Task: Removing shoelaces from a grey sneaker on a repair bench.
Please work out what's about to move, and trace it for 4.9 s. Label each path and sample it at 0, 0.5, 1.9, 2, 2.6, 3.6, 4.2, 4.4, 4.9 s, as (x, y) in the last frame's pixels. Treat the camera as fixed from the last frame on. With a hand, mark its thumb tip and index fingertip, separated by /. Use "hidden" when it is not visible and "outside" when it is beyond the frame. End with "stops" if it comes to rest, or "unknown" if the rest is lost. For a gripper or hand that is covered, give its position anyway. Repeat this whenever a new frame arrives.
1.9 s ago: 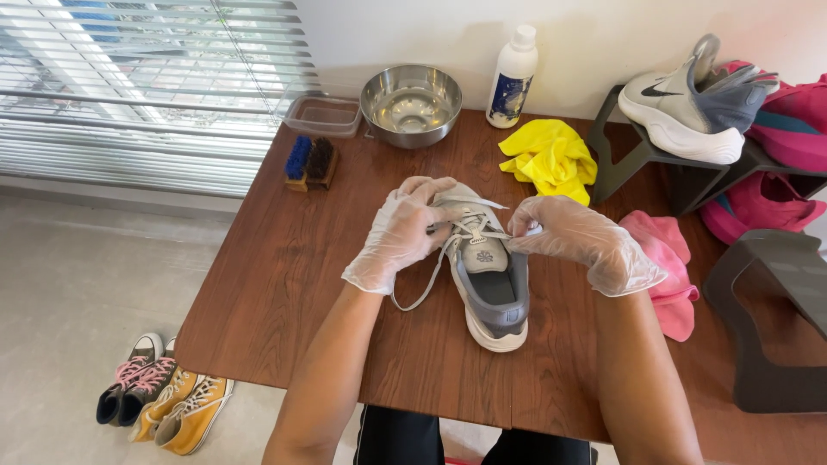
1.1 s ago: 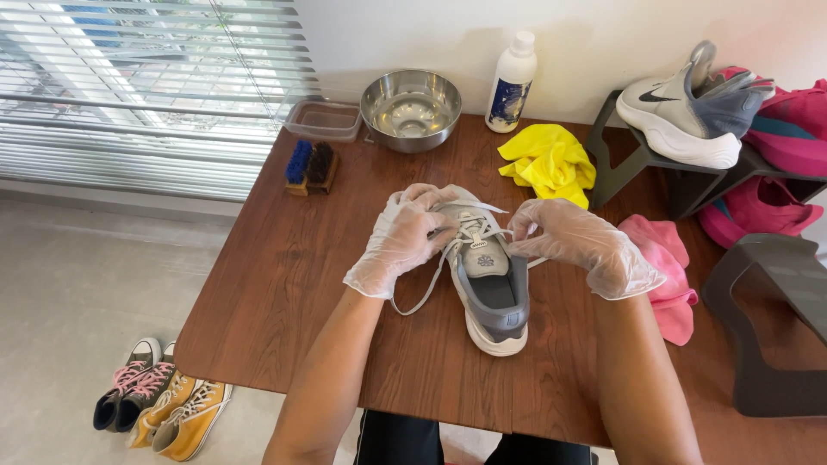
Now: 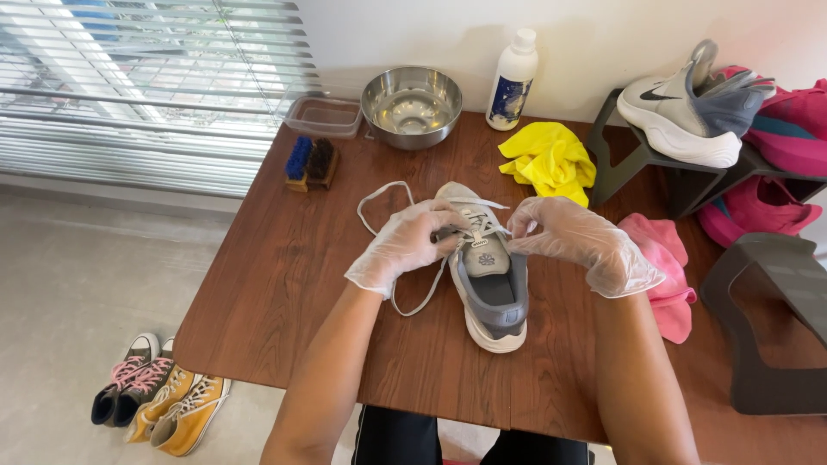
grey sneaker: (485, 267) (483, 268) (481, 270) (482, 270) (482, 270) (481, 274) (477, 280) (476, 284) (478, 288)
light grey shoelace: (459, 236) (434, 225) (463, 219) (463, 219) (477, 214) (464, 230) (469, 236) (477, 239) (489, 252)
left hand: (459, 244)/(467, 228) (393, 185)/(392, 177) (458, 260)/(443, 260) (457, 261)/(443, 260) (452, 257)/(461, 248) (460, 260)/(480, 207) (448, 266)/(476, 212) (447, 262)/(474, 217) (451, 265)/(480, 221)
right hand: (502, 250)/(509, 244) (502, 249)/(510, 247) (485, 218)/(465, 178) (473, 232)/(454, 191) (507, 203)/(507, 189) (478, 245)/(479, 234) (470, 228)/(493, 242) (477, 213)/(501, 241) (501, 211)/(487, 205)

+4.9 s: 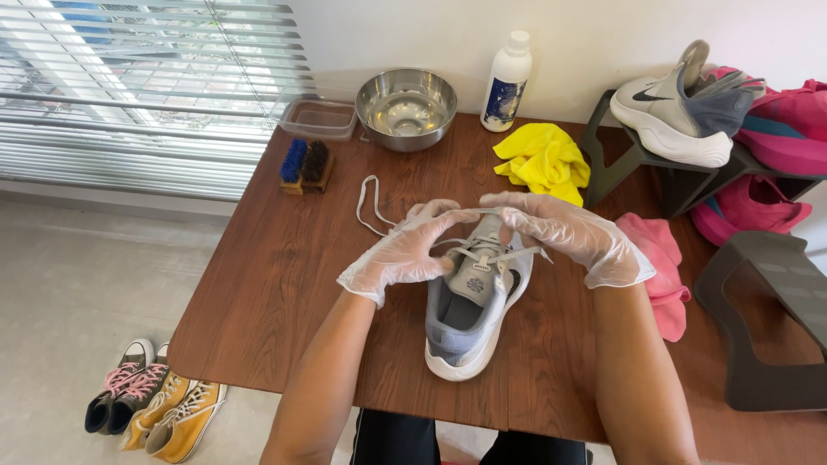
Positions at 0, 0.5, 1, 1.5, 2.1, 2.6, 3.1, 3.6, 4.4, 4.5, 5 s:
grey sneaker: (474, 287) (456, 270) (457, 267) (450, 265) (452, 268) (456, 271) (456, 275) (458, 279) stops
light grey shoelace: (485, 251) (485, 226) (504, 214) (509, 207) (579, 209) (556, 244) (472, 225) (463, 230) (461, 232) (461, 232) (466, 245)
left hand: (448, 264)/(476, 220) (430, 245)/(458, 210) (433, 239)/(454, 206) (433, 235)/(446, 206) (425, 237)/(441, 209) (434, 244)/(451, 223) (435, 240)/(451, 223) (439, 246)/(457, 222) stops
right hand: (497, 209)/(483, 204) (531, 189)/(509, 189) (622, 163)/(583, 102) (673, 169)/(632, 107) outside/(825, 170) (653, 145)/(640, 146) (484, 233)/(482, 221) (462, 238)/(468, 230) (455, 247)/(465, 240) (455, 248)/(464, 241) (463, 243)/(475, 244)

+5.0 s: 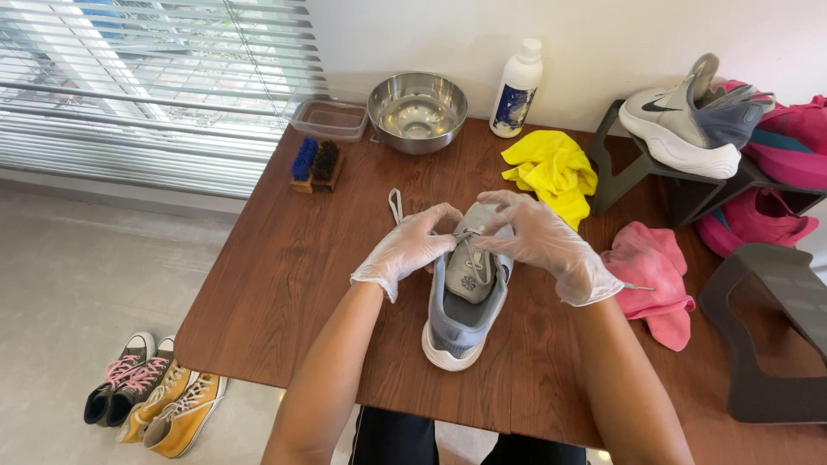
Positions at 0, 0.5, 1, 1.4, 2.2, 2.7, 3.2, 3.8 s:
light grey shoelace: (476, 248) (476, 247) (474, 246) (473, 244) (538, 250) (510, 267) (517, 272) (534, 288)
left hand: (450, 247)/(462, 223) (448, 246)/(462, 220) (461, 247)/(471, 212) (460, 244)/(476, 207) (449, 235)/(461, 199) (455, 239)/(467, 206) (451, 241)/(467, 212) (448, 242)/(464, 214)
right hand: (473, 246)/(484, 247) (470, 259)/(473, 260) (462, 249)/(472, 242) (463, 242)/(467, 238) (679, 280)/(660, 283) (482, 232)/(483, 225) (474, 249)/(473, 244) (573, 291)/(571, 295)

